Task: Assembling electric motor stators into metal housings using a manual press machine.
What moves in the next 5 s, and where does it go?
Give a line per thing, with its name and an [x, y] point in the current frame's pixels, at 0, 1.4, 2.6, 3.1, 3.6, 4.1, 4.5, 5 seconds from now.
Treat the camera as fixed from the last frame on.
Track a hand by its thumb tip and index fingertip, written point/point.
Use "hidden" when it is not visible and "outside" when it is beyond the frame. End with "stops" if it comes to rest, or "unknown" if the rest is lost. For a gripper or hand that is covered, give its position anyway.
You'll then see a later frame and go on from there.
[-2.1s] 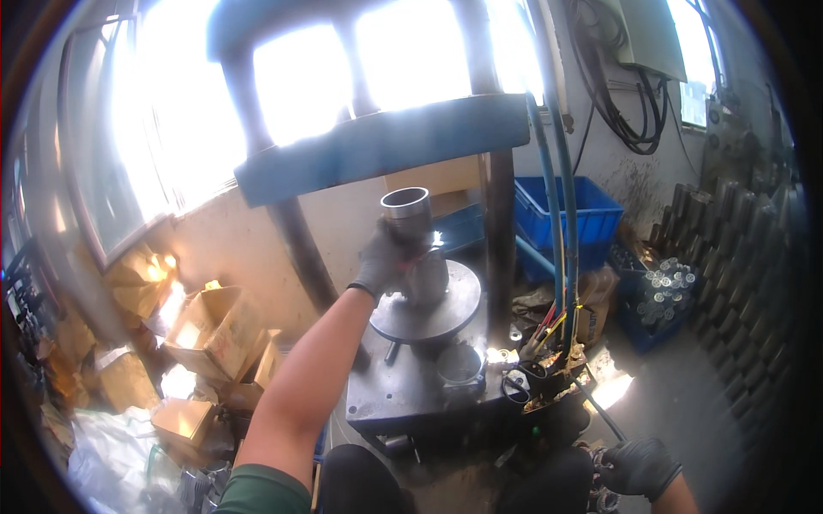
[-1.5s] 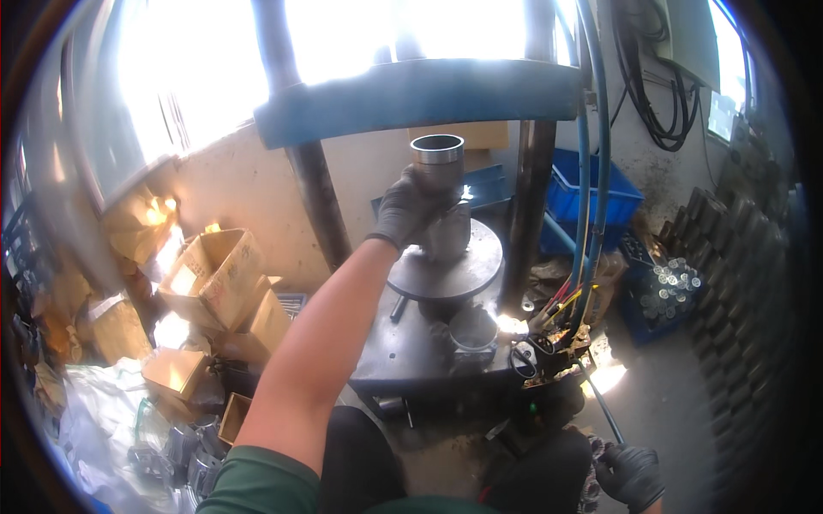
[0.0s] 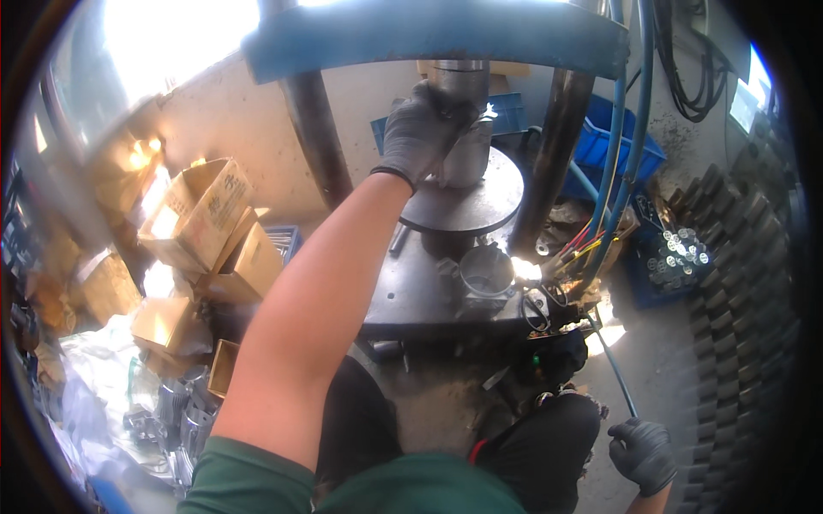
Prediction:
steel pressing sleeve: [460, 81] [464, 105] [464, 105] [464, 105] [464, 105] [464, 105] hidden hidden
press lever with ball knob: [615, 369] [636, 304] [616, 370] [619, 371] [618, 368] [618, 365] [618, 359] [618, 358]
left hand: [477, 110]/[434, 99] [468, 141]/[422, 120] [470, 135]/[429, 122] [478, 144]/[433, 122] [474, 143]/[430, 129] [472, 139]/[426, 130] [474, 139]/[428, 127] [475, 141]/[432, 124]
right hand: [617, 442]/[616, 435] [692, 242]/[697, 224] [620, 439]/[620, 438] [620, 441]/[618, 436] [625, 439]/[621, 432] [630, 432]/[627, 421] stops

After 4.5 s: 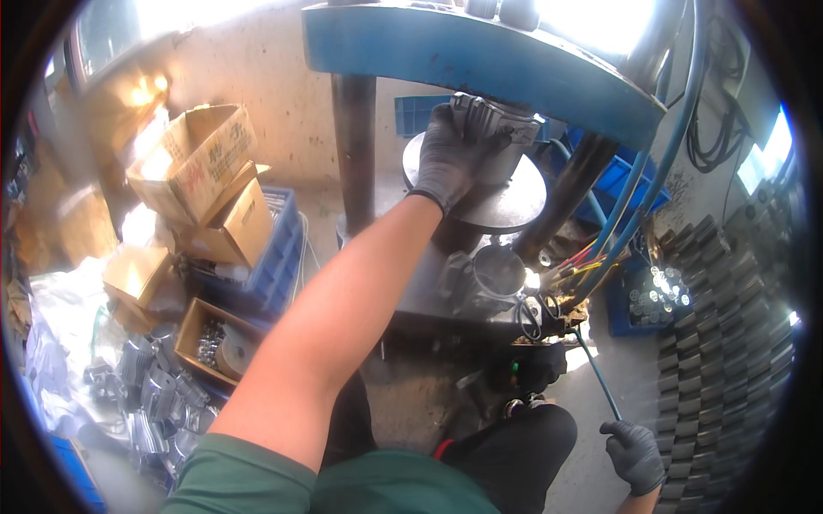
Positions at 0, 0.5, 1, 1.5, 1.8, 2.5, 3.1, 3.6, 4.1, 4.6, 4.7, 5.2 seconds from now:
steel pressing sleeve: hidden hidden hidden hidden hidden hidden hidden hidden [450, 84] [477, 93] [514, 104] [511, 107]
aluminium motor housing: [495, 141] [490, 140] [492, 144] [492, 143] [490, 143] [487, 148] [479, 146] [450, 130] [433, 125] [453, 136] [486, 149] [487, 153]
press lever with ball knob: [599, 378] [599, 376] [600, 378] [599, 379] [597, 378] [627, 360] [619, 313] [611, 305] [602, 298] [608, 313] [609, 316] [614, 331]
left hand: [506, 139]/[460, 116] [506, 141]/[463, 114] [507, 145]/[455, 117] [508, 140]/[462, 114] [506, 139]/[459, 115] [477, 150]/[493, 118] [483, 145]/[485, 109] [438, 71]/[455, 79] [431, 80]/[442, 77] [457, 88]/[462, 80] [514, 112]/[501, 100] [516, 141]/[483, 112]
right hand: [608, 444]/[602, 436] [607, 446]/[601, 436] [610, 445]/[603, 436] [607, 446]/[601, 436] [605, 448]/[598, 438] [682, 351]/[685, 337] [681, 240]/[682, 240] [664, 233]/[663, 245] [660, 231]/[655, 234] [666, 239]/[665, 243] [679, 254]/[677, 257] [676, 285]/[676, 284]

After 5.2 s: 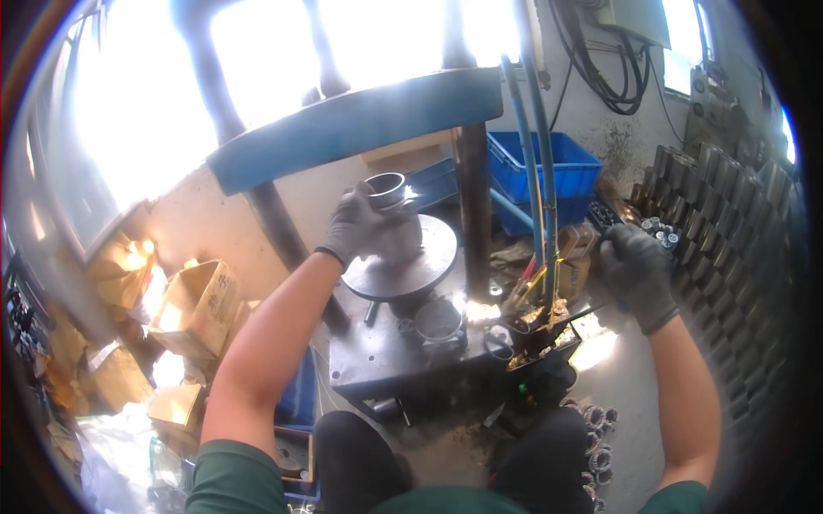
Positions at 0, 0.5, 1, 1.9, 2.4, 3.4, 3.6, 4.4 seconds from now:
steel pressing sleeve: [385, 191] [307, 294] [353, 329] [354, 325] [346, 343] [382, 371] [381, 371] [364, 367]
aluminium motor housing: [393, 231] [341, 319] [361, 355] [361, 346] [355, 375] [387, 412] [385, 411] [358, 389]
press lever with ball knob: [585, 312] [584, 347] [604, 355] stops
left hand: [408, 212]/[379, 200] [336, 317]/[308, 301] [376, 349]/[326, 316] [377, 344]/[364, 332] [362, 368]/[343, 351] [382, 385]/[360, 371] [378, 389]/[354, 368] [382, 402]/[328, 347]
right hand: [608, 242]/[611, 240] [614, 349]/[615, 336] [387, 372]/[380, 346] [341, 339]/[345, 311] [353, 354]/[352, 314] [390, 395]/[394, 385] [390, 392]/[396, 379] [389, 393]/[398, 334]

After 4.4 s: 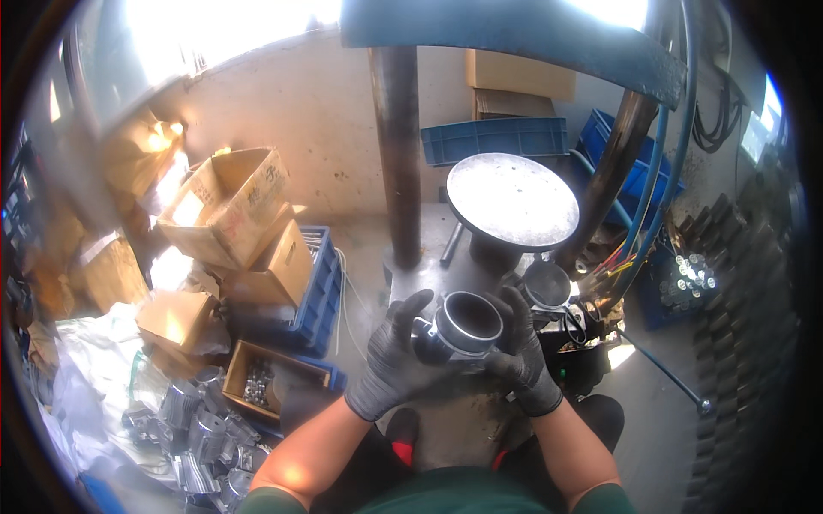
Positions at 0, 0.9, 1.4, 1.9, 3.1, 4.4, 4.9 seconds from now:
steel pressing sleeve: [467, 323] [437, 295] stops
aluminium motor housing: [454, 348] [341, 279] [481, 389] [647, 465] [645, 511] stops
aluminium motor housing: [543, 290] [543, 290] [543, 290] [543, 290] [543, 290] [505, 310] [509, 176]
copper-wound stator: hidden hidden hidden hidden hidden [644, 457] [533, 305]
left hand: [465, 365]/[422, 288] [381, 301]/[310, 246] [448, 444]/[465, 412] [497, 379]/[513, 346] [448, 386]/[445, 377] [499, 338]/[526, 317] [524, 171]/[548, 143]
right hand: [495, 360]/[499, 290] [421, 308]/[428, 272] [492, 406]/[489, 351] [650, 503]/[652, 481] [621, 501]/[615, 501] [636, 454]/[649, 442] [524, 306]/[538, 298]

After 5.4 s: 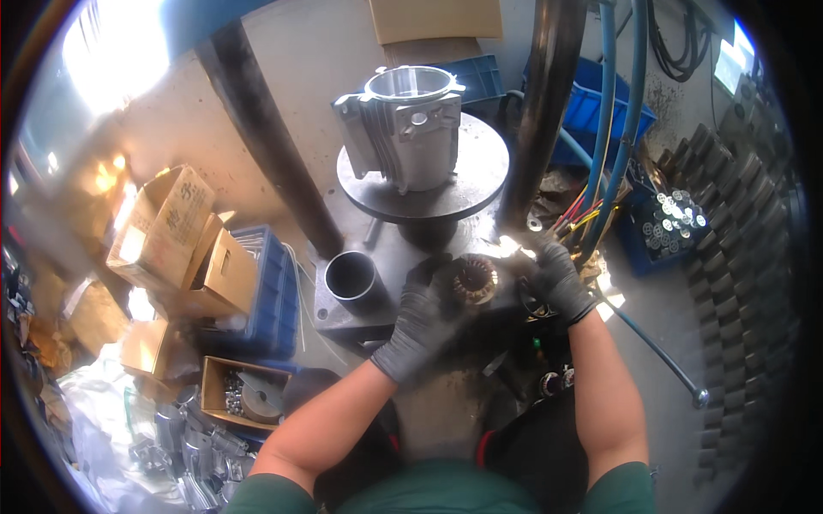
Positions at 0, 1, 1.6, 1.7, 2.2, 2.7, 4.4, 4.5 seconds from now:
aluminium motor housing: [406, 131] [406, 131] [406, 131] [406, 131] [406, 131] [406, 131] [471, 289] [476, 292]
copper-wound stator: [472, 281] [450, 275] [463, 278] [461, 281] [482, 286] [457, 279] [492, 272] [499, 271]
black-handled scissors: [525, 257] [538, 260] [562, 266] [560, 264] [519, 244] [466, 244] stops
left hand: [471, 305]/[461, 261] [462, 293]/[466, 269] [464, 298]/[476, 275] [428, 283]/[456, 266] [494, 313]/[474, 258] [415, 259]/[380, 218] [491, 309]/[466, 264] [487, 307]/[473, 268]
right hand: [503, 262]/[507, 246] [541, 282]/[537, 247] [557, 281]/[555, 248] [550, 283]/[552, 251] [511, 256]/[508, 245] [450, 307]/[443, 261] [485, 282]/[485, 237] [486, 283]/[485, 238]

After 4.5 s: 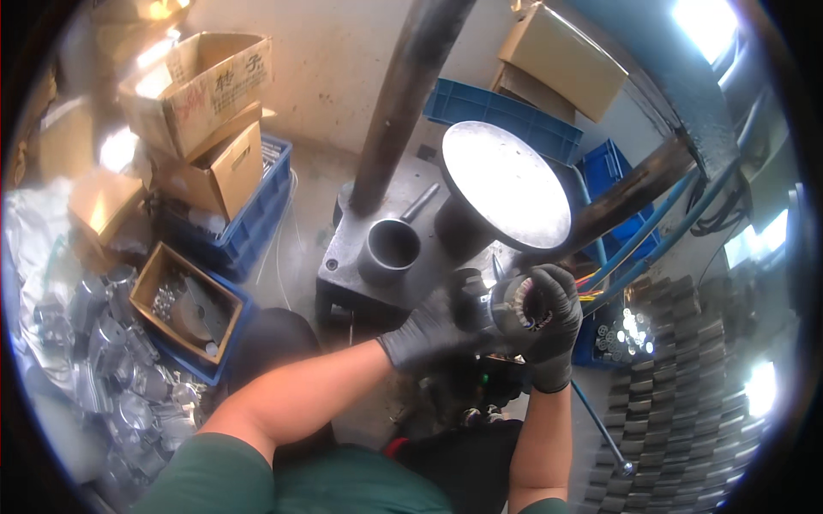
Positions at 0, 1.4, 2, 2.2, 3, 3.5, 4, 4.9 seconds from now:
steel pressing sleeve: [390, 251] [390, 251] [390, 251] [390, 251] [390, 251] [390, 251] [383, 250] [567, 102]
aluminium motor housing: [481, 310] [482, 309] [468, 305] [470, 304] [523, 159] [516, 157] [527, 160] [527, 160]
copper-wound stator: [525, 303] [524, 307] [508, 307] [514, 310] [590, 126] stops
black-handled scissors: [498, 267] [498, 267] [498, 267] [498, 267] [505, 296] [506, 296] [523, 314] [523, 314]
press lever with ball knob: [599, 424] [599, 424] [599, 424] [599, 424] [599, 424] [599, 424] [594, 405] [582, 383]
left hand: [495, 327]/[488, 289] [488, 345]/[477, 275] [488, 340]/[474, 289] [495, 344]/[473, 286] [542, 154]/[508, 104] [539, 151]/[501, 100] [392, 259]/[363, 204] [563, 143]/[530, 78]
right hand: [505, 308]/[531, 272] [554, 303]/[552, 271] [486, 309]/[515, 273] [522, 306]/[523, 271] [519, 301]/[523, 282] [511, 301]/[510, 288] [618, 410]/[626, 402] [625, 401]/[633, 392]

